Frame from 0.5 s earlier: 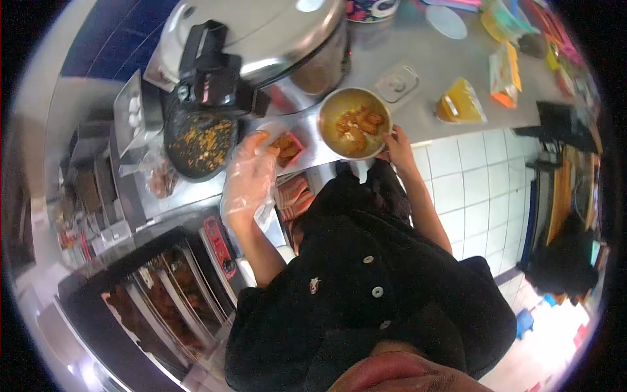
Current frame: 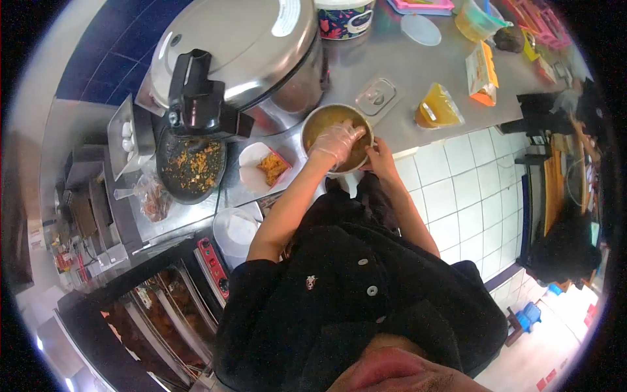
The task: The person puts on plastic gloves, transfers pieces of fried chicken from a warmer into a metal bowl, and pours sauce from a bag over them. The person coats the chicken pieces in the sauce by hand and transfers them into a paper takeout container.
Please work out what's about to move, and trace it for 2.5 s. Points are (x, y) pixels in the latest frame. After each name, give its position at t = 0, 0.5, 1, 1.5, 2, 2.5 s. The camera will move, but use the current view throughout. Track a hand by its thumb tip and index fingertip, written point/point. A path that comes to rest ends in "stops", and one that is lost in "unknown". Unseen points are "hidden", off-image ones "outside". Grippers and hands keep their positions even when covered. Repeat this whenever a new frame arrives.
sauce-coated fried chicken pieces: (347, 136) (345, 136) (333, 121) (250, 165) (258, 165) (265, 165)
left hand: (347, 143)/(359, 132) (342, 139)/(349, 131) (336, 129)/(337, 119) (254, 159)/(258, 155) (311, 151)/(297, 140) (344, 142)/(343, 137)

